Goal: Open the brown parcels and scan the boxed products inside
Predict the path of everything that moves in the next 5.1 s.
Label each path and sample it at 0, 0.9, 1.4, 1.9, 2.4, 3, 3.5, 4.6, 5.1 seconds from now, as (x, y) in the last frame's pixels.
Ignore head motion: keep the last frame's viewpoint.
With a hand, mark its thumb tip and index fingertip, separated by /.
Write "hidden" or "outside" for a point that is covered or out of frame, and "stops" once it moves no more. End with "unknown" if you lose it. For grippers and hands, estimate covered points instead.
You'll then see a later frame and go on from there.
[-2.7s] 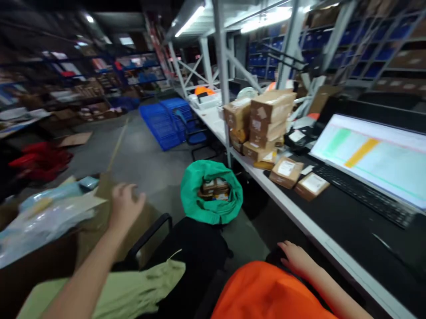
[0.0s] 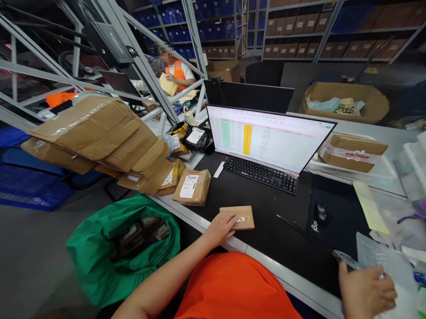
thin black utility knife: (292, 224) (292, 224) (292, 224) (292, 224) (292, 224) (290, 223) (254, 201) (282, 219) (279, 222)
left hand: (231, 233)/(239, 218) (237, 215)/(249, 206) (233, 226)/(241, 215) (231, 227)/(239, 217) (230, 228)/(239, 218) (230, 224)/(237, 217) (231, 225)/(236, 219) (235, 218)/(243, 215) (238, 216)/(242, 217)
right hand: (342, 255)/(377, 260) (315, 210)/(322, 204) (315, 210)/(321, 204) (317, 209)/(328, 205) (317, 209)/(328, 205) (299, 227)/(301, 222) (264, 216)/(258, 202) (288, 232)/(284, 218) (245, 214)/(241, 203)

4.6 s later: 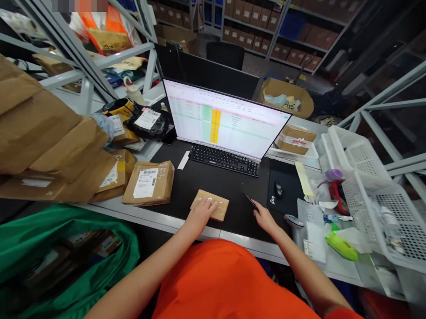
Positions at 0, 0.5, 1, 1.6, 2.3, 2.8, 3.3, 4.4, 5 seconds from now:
small brown cardboard box: (210, 205) (209, 207) (205, 211) (204, 212) (210, 215) (205, 210) (207, 206) (206, 202) (206, 202)
pale yellow item in translucent wrap: hidden hidden hidden hidden (205, 211) (205, 211) (208, 204) (222, 209) (234, 220)
left hand: (208, 209)/(216, 204) (211, 207)/(215, 206) (212, 228)/(210, 218) (217, 230)/(211, 211) (214, 237)/(210, 217) (202, 222)/(195, 201) (204, 221)/(197, 199) (208, 207)/(212, 206) (219, 225)/(230, 211)
right hand: (256, 211)/(252, 200) (218, 203)/(213, 193) (212, 209)/(216, 193) (207, 200)/(208, 198) (205, 196)/(203, 195) (213, 217)/(213, 216) (216, 207)/(220, 207) (230, 208)/(227, 205) (251, 218)/(244, 216)

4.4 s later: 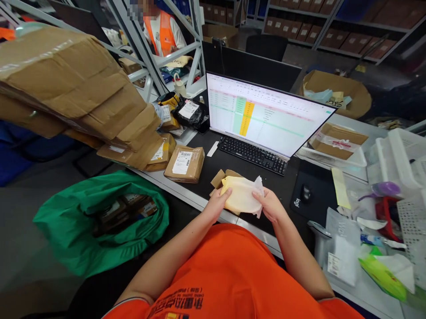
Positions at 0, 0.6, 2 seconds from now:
pale yellow item in translucent wrap: (243, 195) (254, 208) (262, 209)
left hand: (233, 187)/(235, 189) (240, 206)/(251, 195) (227, 153)/(229, 148)
right hand: (252, 192)/(249, 191) (271, 207)/(265, 202) (297, 188)/(308, 187)

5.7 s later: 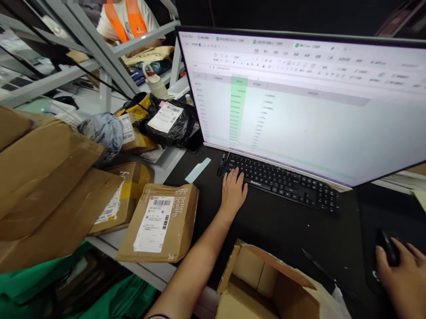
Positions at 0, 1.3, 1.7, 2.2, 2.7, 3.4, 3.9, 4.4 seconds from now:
left hand: (245, 184)/(244, 173) (259, 187)/(248, 167) (260, 187)/(252, 170) (258, 185)/(252, 171) (250, 176)/(250, 169) (250, 178)/(250, 170) (249, 178)/(250, 170) (247, 177)/(244, 168)

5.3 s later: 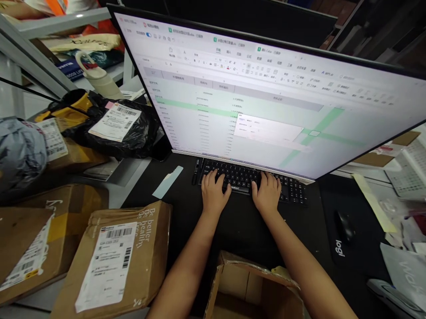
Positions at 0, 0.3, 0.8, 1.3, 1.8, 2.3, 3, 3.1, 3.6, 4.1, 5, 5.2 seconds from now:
right hand: (254, 181)/(261, 172) (257, 180)/(265, 172) (259, 181)/(263, 173) (259, 181)/(263, 173) (256, 183)/(263, 174) (255, 184)/(263, 174) (256, 184)/(264, 174) (255, 184)/(264, 174) (255, 184)/(263, 174) (257, 183)/(266, 173) (332, 221)/(345, 213) (335, 224)/(346, 216)

